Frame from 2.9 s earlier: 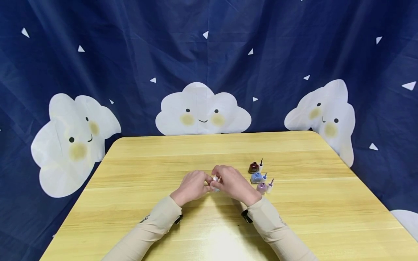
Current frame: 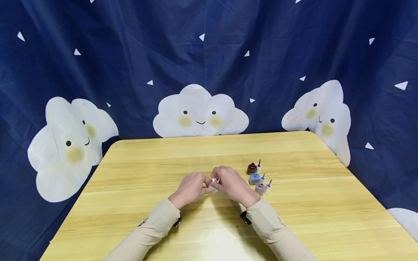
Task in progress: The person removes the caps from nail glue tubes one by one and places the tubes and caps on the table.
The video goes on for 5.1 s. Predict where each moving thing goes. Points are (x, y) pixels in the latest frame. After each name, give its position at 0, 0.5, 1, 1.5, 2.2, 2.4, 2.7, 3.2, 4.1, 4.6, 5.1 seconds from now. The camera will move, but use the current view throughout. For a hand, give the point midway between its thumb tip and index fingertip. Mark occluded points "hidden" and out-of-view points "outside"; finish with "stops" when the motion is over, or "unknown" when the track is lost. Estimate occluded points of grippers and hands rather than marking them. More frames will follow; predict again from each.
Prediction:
white cap with white brush: (214, 181) (214, 181) (214, 180) (214, 181) (214, 180) (214, 180) (215, 179) (218, 179) (220, 183) (223, 181) (229, 173)
right hand: (209, 183) (210, 184) (209, 182) (210, 184) (210, 184) (210, 184) (211, 181) (216, 181) (222, 184) (224, 182) (229, 172)

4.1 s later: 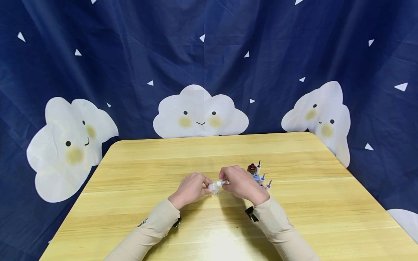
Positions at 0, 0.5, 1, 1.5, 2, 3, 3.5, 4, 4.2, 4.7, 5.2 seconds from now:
translucent white nail glue bottle: (214, 188) (214, 189) (215, 189) (230, 193) (256, 198) (261, 201) stops
white cap with white brush: (220, 183) (223, 181) (229, 173) (253, 170) (270, 181) (272, 199) stops
left hand: (212, 191) (212, 191) (213, 191) (230, 196) (256, 201) (261, 204) (262, 204) (263, 205) (263, 206) (257, 206) (196, 186)
right hand: (221, 185) (224, 182) (229, 173) (253, 174) (271, 186) (271, 205) (272, 205) (272, 206) (272, 206) (275, 206) (286, 196)

